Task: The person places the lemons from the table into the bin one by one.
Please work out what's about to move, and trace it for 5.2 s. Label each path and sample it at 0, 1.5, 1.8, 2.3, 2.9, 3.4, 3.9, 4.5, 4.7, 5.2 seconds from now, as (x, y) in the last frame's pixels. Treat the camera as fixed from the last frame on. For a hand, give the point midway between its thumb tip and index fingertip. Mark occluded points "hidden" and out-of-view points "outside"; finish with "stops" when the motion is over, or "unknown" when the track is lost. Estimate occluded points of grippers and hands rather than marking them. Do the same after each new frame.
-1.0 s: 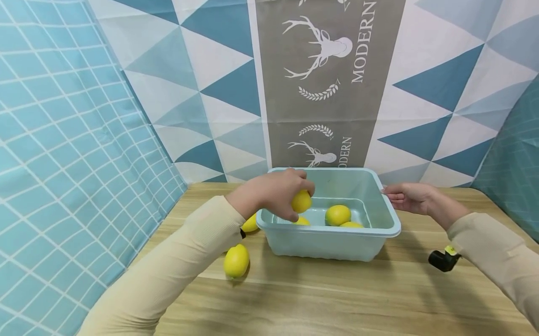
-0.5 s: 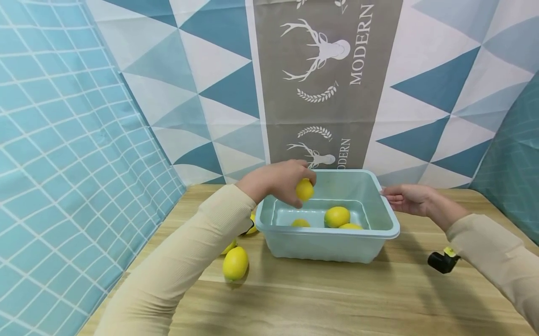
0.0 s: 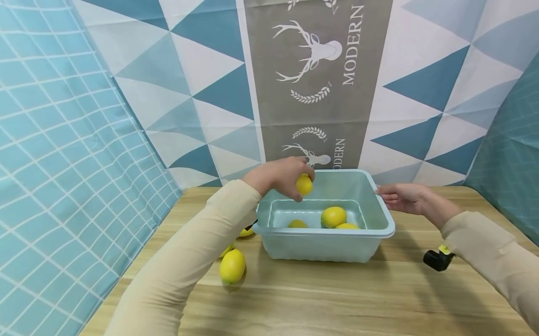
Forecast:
yellow lemon: (304, 185) (317, 212) stops
yellow lemon: (232, 267) (232, 267) (232, 267) (232, 267) (232, 267) (232, 267) (237, 260) (245, 262) (246, 265) (247, 266)
left hand: (302, 191) (298, 194) (284, 194) (254, 205) (234, 226) (233, 249) (237, 259) (243, 265) (243, 268) (246, 270)

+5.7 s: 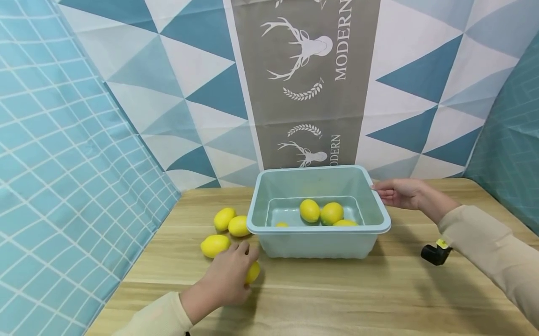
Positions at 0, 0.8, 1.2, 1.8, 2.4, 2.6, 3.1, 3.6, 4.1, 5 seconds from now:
yellow lemon: (248, 271) (249, 266) (246, 262) (240, 258) (258, 237) (263, 232) (276, 212) (286, 195) (291, 188) (296, 192)
left hand: (245, 276) (246, 270) (243, 268) (237, 267) (255, 245) (262, 240) (274, 219) (285, 202) (289, 194) (298, 196)

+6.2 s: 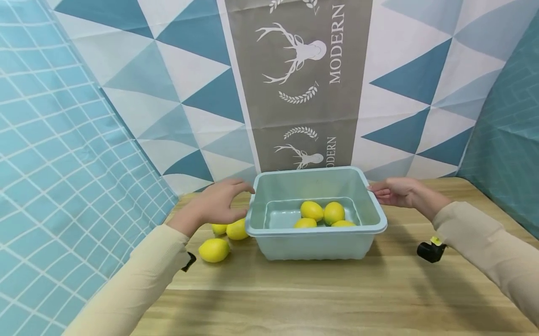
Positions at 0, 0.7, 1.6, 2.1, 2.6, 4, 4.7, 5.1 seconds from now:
yellow lemon: (214, 250) (214, 250) (216, 248) (218, 247) (219, 246) (219, 240) (216, 232) (215, 222)
left hand: (246, 203) (226, 223) (217, 247) (217, 250) (217, 250) (218, 246) (216, 237) (215, 227)

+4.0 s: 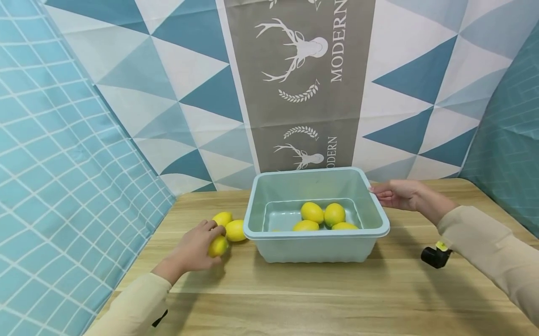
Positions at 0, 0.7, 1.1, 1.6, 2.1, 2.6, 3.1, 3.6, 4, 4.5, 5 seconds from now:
yellow lemon: (216, 245) (212, 236) (212, 226) (212, 219) (216, 213) (222, 208) (225, 207) (227, 206) (229, 204) (239, 198) (249, 192)
left hand: (216, 249) (214, 239) (212, 229) (214, 222) (217, 216) (222, 212) (225, 211) (226, 211) (227, 209) (239, 203) (249, 197)

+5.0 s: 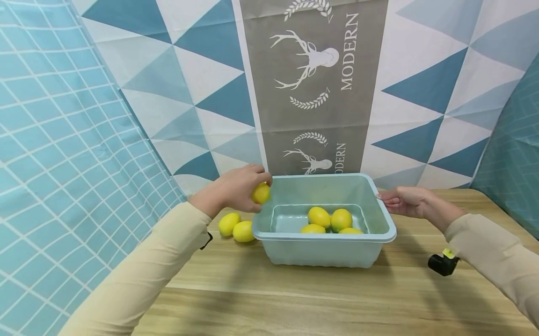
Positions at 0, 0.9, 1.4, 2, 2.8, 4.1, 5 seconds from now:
yellow lemon: (259, 192) (280, 188) (293, 189) (305, 192) (287, 215) stops
left hand: (260, 198) (280, 194) (293, 195) (305, 199) (297, 193) (245, 212) (249, 232)

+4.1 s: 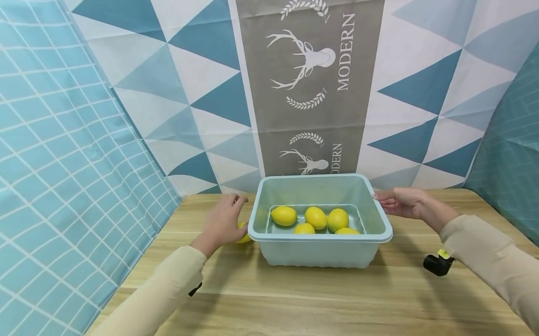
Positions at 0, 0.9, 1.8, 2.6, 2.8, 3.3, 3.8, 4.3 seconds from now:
yellow lemon: (242, 234) (244, 235) (245, 235) (243, 237) (244, 236) (242, 235) (236, 231) (230, 228)
left hand: (241, 213) (245, 234) (241, 240) (243, 239) (244, 239) (242, 237) (232, 233) (228, 231)

